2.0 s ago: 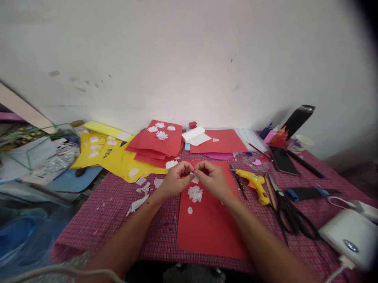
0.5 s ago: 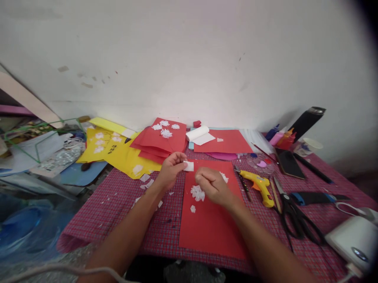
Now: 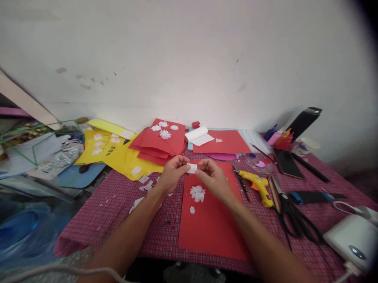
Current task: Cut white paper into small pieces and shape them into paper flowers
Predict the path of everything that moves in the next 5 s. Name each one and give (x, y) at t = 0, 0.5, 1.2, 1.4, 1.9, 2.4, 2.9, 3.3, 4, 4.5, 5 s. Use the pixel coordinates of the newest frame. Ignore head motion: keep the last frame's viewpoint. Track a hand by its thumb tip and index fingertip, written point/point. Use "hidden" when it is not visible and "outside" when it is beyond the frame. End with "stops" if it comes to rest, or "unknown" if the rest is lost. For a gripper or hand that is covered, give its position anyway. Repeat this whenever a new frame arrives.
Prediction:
left hand: (191, 166)/(188, 162) (194, 168)/(191, 164) (195, 170)/(192, 169) (194, 169)/(192, 168) (194, 169)/(196, 168) stops

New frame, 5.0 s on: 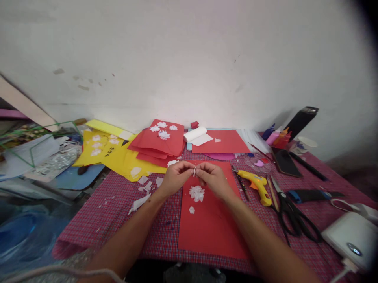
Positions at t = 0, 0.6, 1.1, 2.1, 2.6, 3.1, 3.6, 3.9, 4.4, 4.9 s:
small white paper square: (194, 171) (196, 168) (196, 169) (195, 170) (193, 168) (198, 165) (200, 163) (205, 159) (193, 173) (195, 173)
left hand: (194, 170)/(195, 169) (193, 171)/(196, 171) (192, 170)/(196, 170) (189, 165)/(190, 166) (190, 166)/(190, 164) (190, 165)/(188, 162) (189, 163)/(188, 161) (189, 163)/(188, 161) (192, 170)/(195, 163) (192, 168)/(194, 163)
right hand: (196, 169)/(198, 174) (195, 170)/(198, 174) (195, 170)/(196, 173) (197, 170)/(200, 174) (192, 174)/(194, 171) (199, 166)/(201, 172) (202, 163)/(205, 171) (207, 160)/(208, 165) (197, 172)/(196, 176) (198, 172)/(197, 176)

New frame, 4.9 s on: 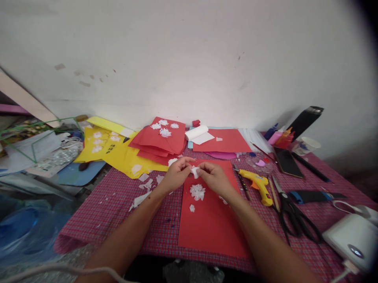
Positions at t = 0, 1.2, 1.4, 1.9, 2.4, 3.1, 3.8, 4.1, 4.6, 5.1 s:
small white paper square: (196, 171) (201, 165) (199, 167) (197, 169) (194, 167) (198, 166) (201, 164) (199, 167) (196, 173) (197, 176)
left hand: (193, 167)/(195, 162) (190, 168)/(190, 167) (193, 167)/(194, 168) (195, 168)/(194, 172) (193, 166)/(192, 171) (191, 167)/(191, 171) (191, 169)/(191, 173) (186, 172)/(187, 176) (168, 156)/(170, 153) (172, 164)/(174, 163)
right hand: (199, 170)/(198, 174) (203, 162)/(204, 167) (201, 164)/(203, 167) (200, 166)/(200, 170) (200, 166)/(204, 166) (202, 165)/(203, 172) (206, 164)/(206, 170) (204, 166)/(204, 172) (198, 173)/(198, 178) (200, 170)/(198, 170)

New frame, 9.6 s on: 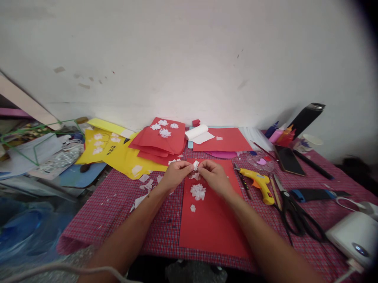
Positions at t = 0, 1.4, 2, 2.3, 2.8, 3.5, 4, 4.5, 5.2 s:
small white paper square: (196, 165) (196, 166) (196, 166) (195, 167) (195, 166) (195, 166) (191, 163) (186, 158) (193, 163)
small white paper square: hidden hidden hidden hidden hidden hidden (199, 164) (196, 170) (195, 174)
left hand: (195, 166)/(196, 170) (195, 169)/(195, 172) (195, 169)/(194, 173) (194, 169)/(193, 174) (193, 167)/(193, 172) (193, 167)/(193, 171) (189, 164)/(189, 167) (185, 159)/(183, 161) (192, 165)/(193, 167)

